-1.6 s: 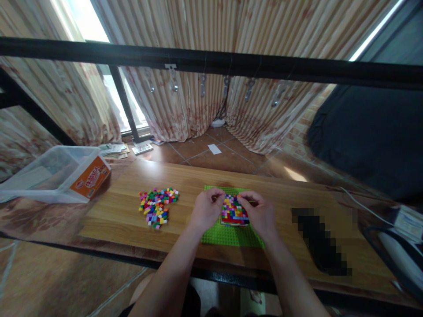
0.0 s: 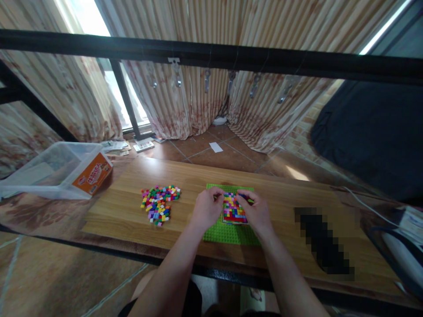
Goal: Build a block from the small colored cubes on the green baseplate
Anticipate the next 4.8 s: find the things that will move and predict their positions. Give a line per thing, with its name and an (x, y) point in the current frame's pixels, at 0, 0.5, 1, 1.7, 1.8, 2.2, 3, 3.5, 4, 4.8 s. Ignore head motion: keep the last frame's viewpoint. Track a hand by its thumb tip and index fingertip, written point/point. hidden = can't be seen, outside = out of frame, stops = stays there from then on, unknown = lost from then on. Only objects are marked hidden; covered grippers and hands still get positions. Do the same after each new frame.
left hand: (221, 197)/(227, 197) (221, 198)/(227, 198) (221, 197)/(227, 194) (233, 198)/(236, 196) (234, 197)/(238, 197) (234, 195)/(237, 195) (220, 196)/(222, 192) (222, 199)/(225, 196) stops

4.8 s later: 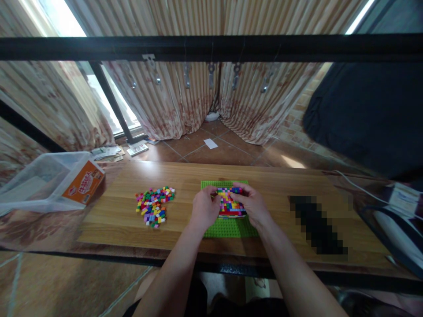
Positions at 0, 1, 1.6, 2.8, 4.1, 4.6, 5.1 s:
left hand: (218, 197)/(219, 192) (219, 189)/(222, 192) (219, 189)/(222, 192) (170, 199)/(173, 195) (233, 194)/(236, 193) (231, 193)/(234, 190) (219, 194)/(220, 188)
right hand: (229, 195)/(232, 185) (230, 190)/(231, 186) (227, 189)/(230, 187) (228, 191)/(231, 189) (234, 193)/(232, 190) (243, 189)/(241, 186) (244, 191)/(239, 187)

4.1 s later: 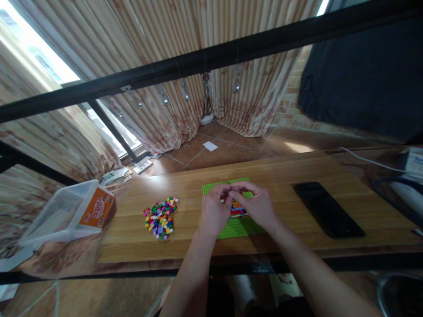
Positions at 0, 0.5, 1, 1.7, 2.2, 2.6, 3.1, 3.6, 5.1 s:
left hand: (231, 194)/(234, 192) (230, 193)/(232, 190) (219, 195)/(220, 189) (220, 197)/(221, 190) (219, 197)/(221, 190) (219, 198)/(222, 190) (219, 199)/(222, 190) (220, 198)/(221, 190) (220, 189)/(224, 192)
right hand: (231, 193)/(229, 190) (241, 186)/(238, 184) (242, 189)/(237, 185) (236, 194)/(227, 191) (238, 193)/(231, 190) (237, 187)/(236, 184) (233, 189)/(233, 186) stops

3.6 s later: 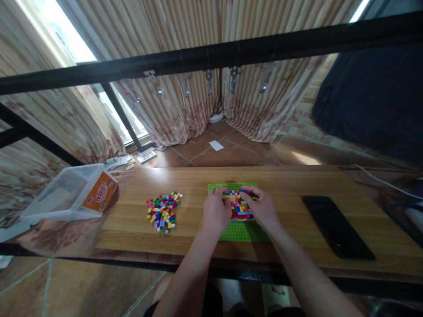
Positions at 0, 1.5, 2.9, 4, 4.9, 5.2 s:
left hand: (226, 199)/(228, 190) (228, 190)/(231, 193) (178, 196)/(182, 196) (242, 195)/(245, 199) (225, 195)/(227, 190) (227, 196)/(228, 190)
right hand: (240, 192)/(239, 189) (240, 190)/(239, 189) (246, 188)/(242, 190) (243, 197)/(237, 195) (250, 195)/(244, 192) (248, 196)/(244, 197)

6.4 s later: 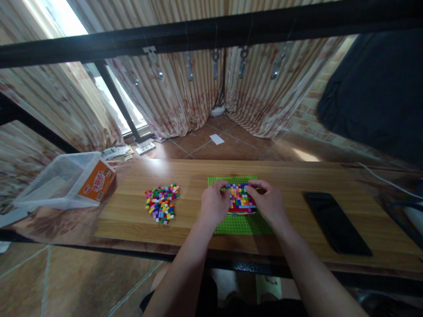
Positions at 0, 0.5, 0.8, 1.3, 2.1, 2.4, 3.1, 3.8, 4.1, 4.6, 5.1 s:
small white cube: hidden hidden hidden hidden hidden hidden (206, 184) (242, 184) (244, 187) (256, 184) (249, 190)
left hand: (227, 192)/(231, 185) (226, 193)/(230, 185) (226, 193)/(232, 184) (183, 187)/(185, 180) (177, 189)/(176, 189) (177, 189)/(176, 190) (208, 181)/(205, 181) (246, 187)/(242, 187) (247, 190)/(245, 191) (227, 186)/(228, 184) (226, 189)/(228, 187)
right hand: (246, 186)/(246, 185) (247, 184)/(246, 184) (244, 187)/(244, 184) (249, 186)/(250, 185) (248, 187)/(248, 184) (248, 186)/(247, 185) (252, 181)/(249, 181) (244, 187)/(241, 189) (246, 188)/(243, 191) (257, 184)/(253, 187) (250, 189)/(247, 191)

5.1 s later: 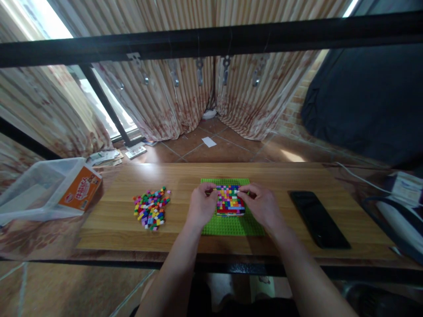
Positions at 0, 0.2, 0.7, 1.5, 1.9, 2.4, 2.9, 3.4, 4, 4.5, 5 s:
small yellow cube: hidden hidden hidden hidden hidden hidden hidden (230, 189) (222, 187) (218, 187) (219, 187)
small pink cube: hidden hidden hidden hidden hidden hidden hidden (234, 191) (250, 186) (241, 190) (240, 188)
left hand: (216, 192)/(219, 190) (216, 192)/(219, 190) (216, 193)/(220, 190) (216, 193)/(219, 189) (216, 193)/(220, 190) (217, 193)/(220, 190) (223, 191)/(224, 187) (232, 193)/(233, 190) (225, 190)/(225, 187) (221, 190)/(222, 187) (221, 191)/(223, 188)
right hand: (239, 191)/(237, 194) (238, 191)/(236, 190) (243, 186)/(241, 186) (236, 187)/(235, 188) (239, 186)/(235, 188) (237, 187)/(234, 189) (242, 183)/(238, 184) (235, 192)/(232, 194) (250, 187)/(249, 189) (242, 192)/(240, 194) (240, 191)/(240, 191)

